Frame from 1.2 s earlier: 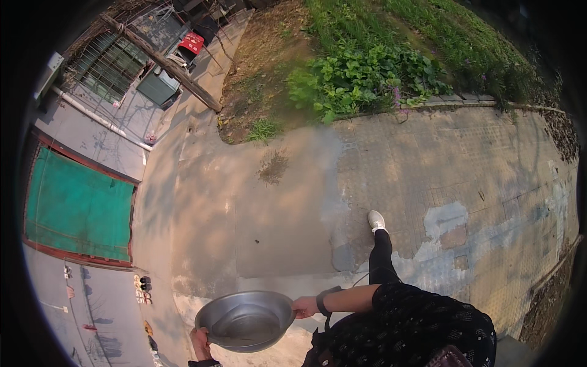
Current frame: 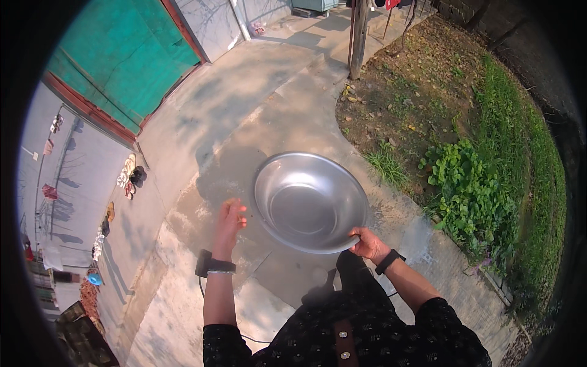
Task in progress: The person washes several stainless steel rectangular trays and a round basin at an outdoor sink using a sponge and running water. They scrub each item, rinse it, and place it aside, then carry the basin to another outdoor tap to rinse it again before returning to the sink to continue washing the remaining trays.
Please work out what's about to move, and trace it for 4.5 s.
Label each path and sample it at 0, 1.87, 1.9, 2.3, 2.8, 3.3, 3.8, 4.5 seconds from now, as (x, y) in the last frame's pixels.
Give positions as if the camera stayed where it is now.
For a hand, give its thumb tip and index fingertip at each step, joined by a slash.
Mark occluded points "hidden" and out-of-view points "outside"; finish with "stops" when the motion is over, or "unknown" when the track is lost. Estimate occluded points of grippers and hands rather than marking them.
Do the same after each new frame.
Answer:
round stainless steel basin: (309, 202) (188, 39) (186, 39) (166, 38) (148, 39) (135, 44) (131, 45) (130, 44)
green mesh door curtain: (124, 60) (124, 60) (124, 60) (124, 60) (97, 50) (123, 42) hidden hidden
left hand: (237, 204)/(238, 204) (160, 29)/(160, 29) (160, 28)/(160, 28) (160, 19)/(159, 20) (119, 35)/(117, 36) (110, 44)/(106, 48) (112, 58)/(111, 58) (113, 55)/(113, 55)
right hand: (350, 232)/(348, 231) (200, 33)/(201, 34) (198, 33)/(198, 34) (173, 33)/(174, 34) (155, 35)/(155, 36) (143, 42)/(141, 41) (138, 42)/(136, 42) (133, 43)/(133, 42)

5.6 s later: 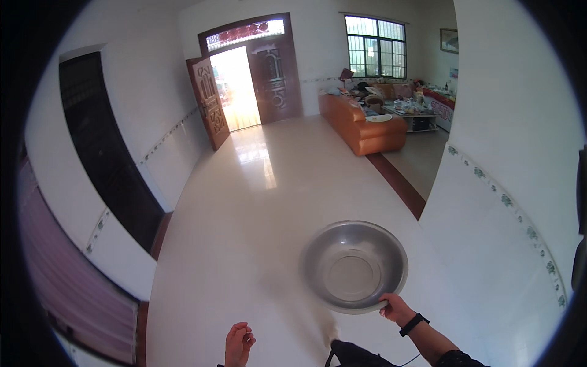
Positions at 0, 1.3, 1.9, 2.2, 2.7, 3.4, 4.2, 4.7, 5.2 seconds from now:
round stainless steel basin: (355, 267) (254, 128) (245, 115) (241, 112) (237, 106) (238, 102) (252, 88) (261, 88) (267, 88)
clear plastic strip curtain: (236, 89) (236, 89) (236, 89) (236, 89) (236, 89) (236, 89) (221, 88) (292, 98) (292, 98)
left hand: (243, 328)/(243, 325) (211, 139)/(212, 139) (215, 118)/(216, 118) (217, 110)/(218, 111) (222, 101)/(223, 101) (236, 91)/(237, 91) (224, 88)/(222, 87) (236, 90)/(235, 90) (246, 89)/(247, 89)
right hand: (379, 298)/(384, 298) (260, 134)/(261, 134) (248, 118)/(250, 118) (245, 114)/(246, 114) (240, 107)/(241, 107) (241, 103)/(242, 103) (250, 90)/(250, 90) (258, 90)/(258, 91) (265, 89)/(266, 90)

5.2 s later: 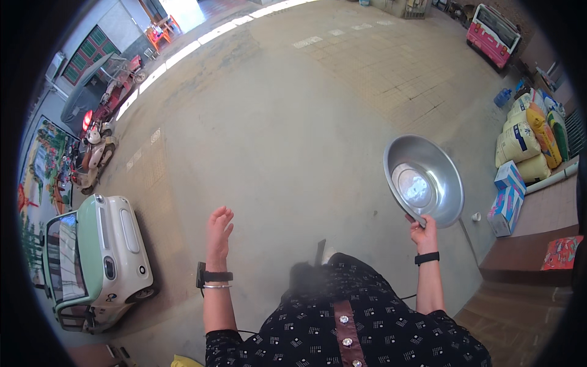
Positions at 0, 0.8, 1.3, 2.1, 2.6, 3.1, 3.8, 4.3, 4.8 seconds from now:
round stainless steel basin: (424, 182) (375, 52) (354, 17) (345, 1) outside outside outside outside outside
left hand: (224, 215)/(225, 208) (267, 43)/(267, 44) (271, 24)/(270, 25) (283, 3)/(283, 3) outside outside outside outside outside
right hand: (422, 214)/(419, 211) (374, 60)/(374, 61) (352, 21)/(352, 23) (344, 2)/(344, 4) outside outside outside outside outside

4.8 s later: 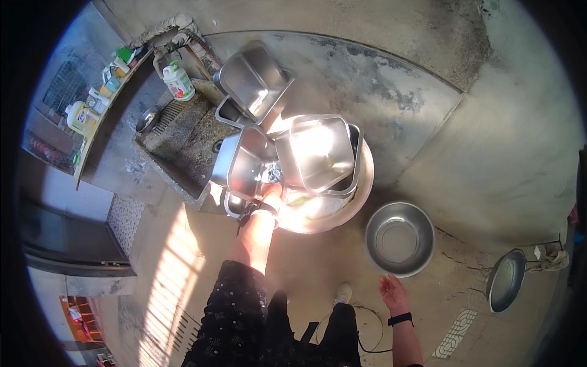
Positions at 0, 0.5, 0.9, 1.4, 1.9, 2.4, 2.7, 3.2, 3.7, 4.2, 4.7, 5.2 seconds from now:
rectangular stainless steel tray: (246, 162) (246, 162) (251, 164) (160, 127) (174, 104) (182, 100) (187, 102) (181, 116) (190, 110) (193, 104) (176, 113) (201, 104)
blue dishcloth: (272, 173) (249, 193) (143, 130) (149, 76) (154, 61) (153, 74) (156, 74) (167, 84) (178, 95) (177, 94) (186, 98) (176, 94)
left hand: (277, 183)/(277, 184) (219, 188)/(226, 185) (133, 123)/(139, 120) (151, 55)/(155, 48) (159, 48)/(163, 43) (159, 45)/(162, 47) (158, 50)/(163, 50) (187, 96)/(193, 93) (175, 109)/(180, 102) (173, 116)/(177, 103) (187, 89)/(193, 95) (173, 112)/(176, 101)
right hand: (391, 277)/(389, 277) (293, 198)/(286, 194) (245, 160)/(250, 150) (149, 107)/(167, 100) (176, 87)/(176, 90) (182, 87)/(185, 90) (189, 89)/(192, 91) (182, 103)/(187, 105) (186, 99)/(191, 101) (188, 98)/(188, 101) (175, 103)/(177, 106) (200, 98)/(197, 100)

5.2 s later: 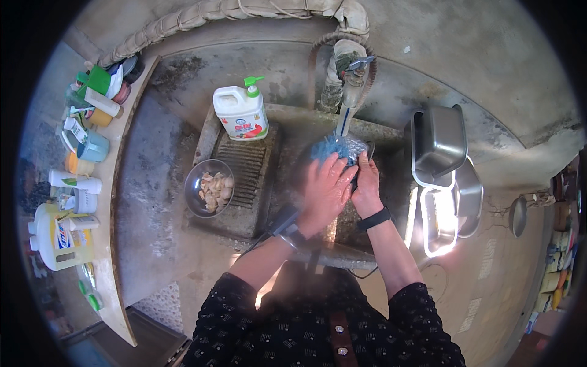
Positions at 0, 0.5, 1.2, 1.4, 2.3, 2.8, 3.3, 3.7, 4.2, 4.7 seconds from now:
rectangular stainless steel tray: (353, 156) (335, 169) (343, 169) (343, 169) (344, 178) (341, 180) (363, 162) (358, 172) (345, 159) (332, 161)
blue dishcloth: (332, 150) (290, 162) (301, 165) (301, 166) (348, 168) (301, 154) (313, 167) (336, 156) (286, 173) (296, 161)
left hand: (347, 183)/(352, 166) (298, 169)/(293, 156) (316, 170)/(298, 155) (320, 171)/(297, 152) (349, 175)/(349, 156) (305, 138)/(318, 143) (315, 174)/(313, 162) (334, 157)/(325, 137) (285, 173)/(288, 166) (309, 175)/(298, 161)
right hand: (366, 152)/(355, 153) (387, 167)/(374, 161) (391, 166)/(378, 161) (390, 167)/(377, 161) (349, 176)/(348, 163) (384, 172)/(376, 165) (386, 160)/(379, 152) (383, 166)/(373, 159) (384, 155)/(373, 150) (340, 144)/(341, 141)

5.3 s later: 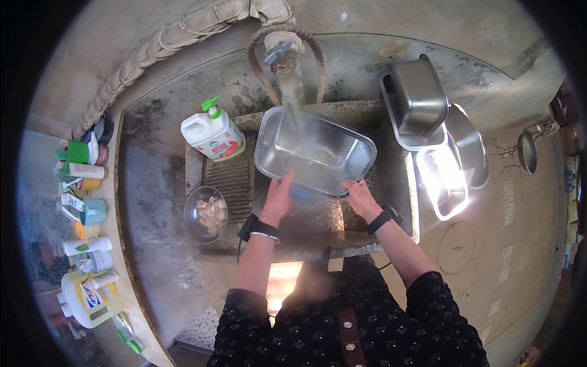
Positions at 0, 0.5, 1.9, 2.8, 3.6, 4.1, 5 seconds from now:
rectangular stainless steel tray: (314, 151) (309, 153) (327, 167) (345, 154) (353, 132) (321, 178) (431, 191)
blue dishcloth: (299, 191) (314, 172) (346, 202) (341, 194) (287, 178) (273, 181) (270, 200)
left hand: (293, 176)/(290, 169) (326, 196)/(333, 173) (350, 204)/(351, 191) (341, 210)/(349, 199) (293, 180)/(287, 176) (282, 189)/(281, 185) (265, 187)/(266, 186)
right hand: (341, 184)/(341, 169) (342, 180)/(355, 153) (346, 184)/(367, 169) (354, 178)/(370, 167) (358, 163)/(389, 141) (346, 179)/(350, 172) (473, 211)/(469, 208)

